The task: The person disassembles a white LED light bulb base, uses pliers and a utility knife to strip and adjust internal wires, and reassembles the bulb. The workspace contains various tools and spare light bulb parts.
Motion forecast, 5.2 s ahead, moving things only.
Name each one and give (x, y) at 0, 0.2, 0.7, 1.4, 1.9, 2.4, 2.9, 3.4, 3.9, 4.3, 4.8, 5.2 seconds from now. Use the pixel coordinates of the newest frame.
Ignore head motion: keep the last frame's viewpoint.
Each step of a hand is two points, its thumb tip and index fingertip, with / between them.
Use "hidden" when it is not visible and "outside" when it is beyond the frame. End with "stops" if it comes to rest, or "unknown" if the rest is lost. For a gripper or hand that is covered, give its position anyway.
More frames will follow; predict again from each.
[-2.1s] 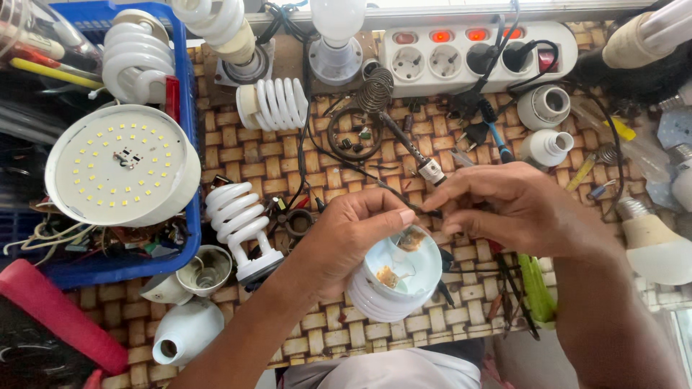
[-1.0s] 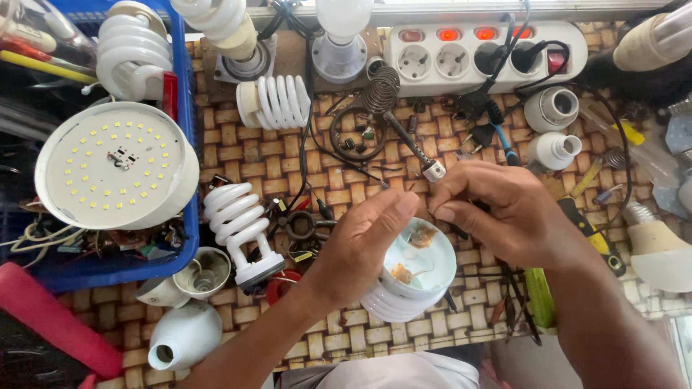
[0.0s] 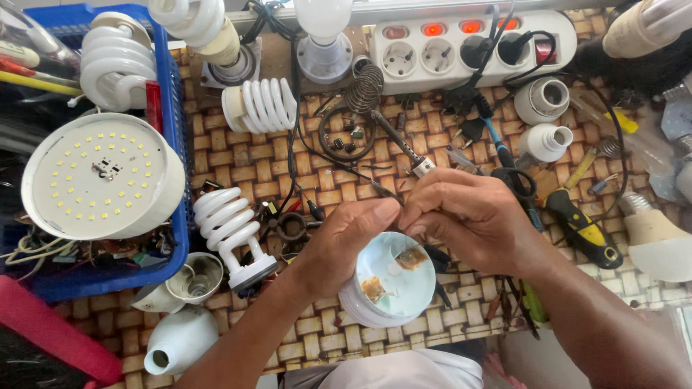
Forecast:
white spiral bulb with open pale blue base: (390, 279) (394, 283) (396, 285) (398, 283) (397, 282) (397, 282) (397, 282) (396, 282) (397, 285) (399, 294) (399, 283) (397, 283)
left hand: (392, 206)/(387, 239) (411, 240)/(410, 245) (414, 234)/(414, 244) (413, 231)/(415, 245) (410, 228)/(405, 243) (410, 227)/(407, 243) (409, 228)/(410, 240) (408, 228)/(410, 243) (411, 230)/(419, 242) (420, 248)/(422, 256) (406, 205)/(409, 231) (405, 192)/(419, 231)
right hand: (409, 222)/(407, 225) (414, 212)/(407, 225) (431, 191)/(416, 183) (429, 189)/(421, 184) (425, 192)/(419, 190) (425, 188)/(419, 183) (425, 189)/(418, 184) (416, 195)/(411, 193) (420, 198)/(413, 198) (421, 225)/(405, 210) (430, 253)/(422, 245) (423, 246)/(412, 248)

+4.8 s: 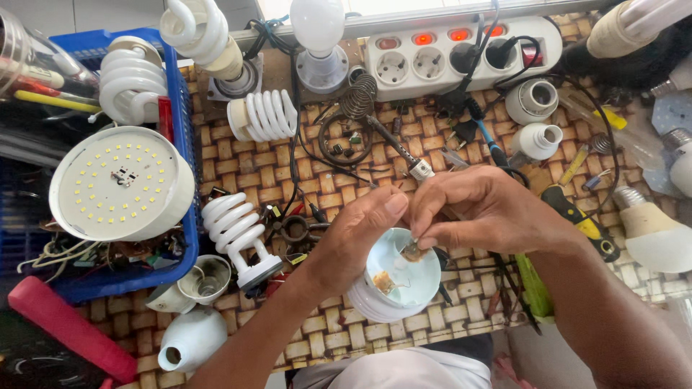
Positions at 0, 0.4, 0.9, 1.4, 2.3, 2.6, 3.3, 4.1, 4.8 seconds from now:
white spiral bulb with open pale blue base: (397, 276) (395, 276) (399, 280) (381, 266) (359, 246) (358, 250) (339, 252) (387, 266) (392, 270)
black-handled scissors: (492, 173) (492, 173) (492, 173) (492, 173) (492, 173) (492, 173) (468, 179) (489, 160) (508, 142)
left hand: (401, 202)/(405, 226) (400, 190)/(414, 226) (403, 189)/(424, 228) (361, 177)/(395, 215) (330, 164)/(361, 197) (331, 167)/(362, 201) (297, 161)/(344, 195) (374, 183)/(400, 220) (376, 187)/(405, 230)
right hand: (424, 245)/(417, 238) (418, 239)/(408, 241) (420, 246)/(411, 249) (460, 193)/(450, 183) (427, 187)/(428, 183) (408, 196)/(403, 185) (450, 202)/(464, 167) (462, 172)/(458, 152) (444, 170)/(446, 169)

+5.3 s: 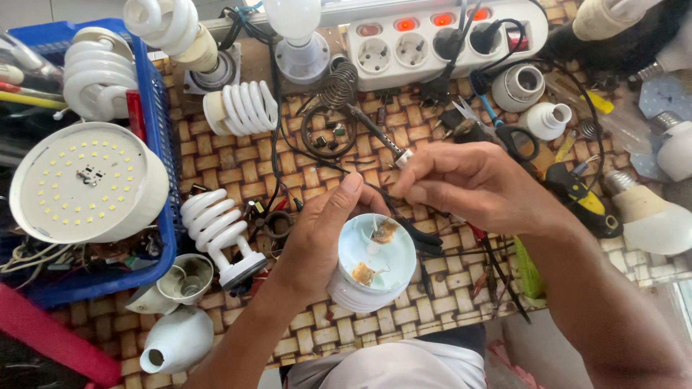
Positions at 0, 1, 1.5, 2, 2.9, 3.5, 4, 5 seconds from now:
left hand: (356, 179)/(384, 218) (396, 221)/(395, 230) (387, 213)/(390, 225) (388, 211)/(390, 225) (383, 214)/(385, 229) (382, 214)/(385, 229) (383, 215)/(386, 233) (351, 185)/(377, 211)
right hand: (408, 191)/(396, 194) (405, 197)/(404, 204) (414, 188)/(407, 178) (413, 193)/(411, 182) (418, 195)/(421, 183) (417, 199)/(421, 186) (408, 204)/(410, 193) (395, 213)/(392, 209)

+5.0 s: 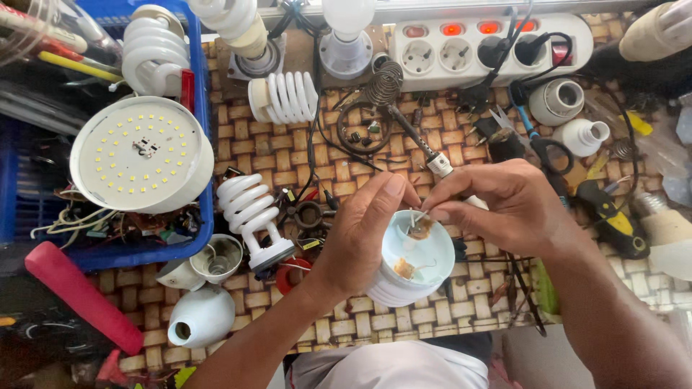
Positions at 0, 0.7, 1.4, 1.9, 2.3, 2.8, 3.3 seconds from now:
white spiral bulb with open pale blue base: (414, 256) (408, 262) (398, 198) (346, 195) (296, 179) (301, 160) (354, 199)
left hand: (396, 182)/(414, 210) (394, 180)/(415, 208) (342, 167)/(382, 145) (371, 261)/(312, 152) (327, 200)/(254, 145) (337, 184)/(266, 123) (374, 232)/(365, 182)
right hand: (434, 214)/(429, 210) (443, 240)/(423, 196) (407, 254)/(399, 148) (363, 242)/(368, 148) (367, 205)/(367, 123) (379, 176)/(372, 145) (395, 176)/(374, 161)

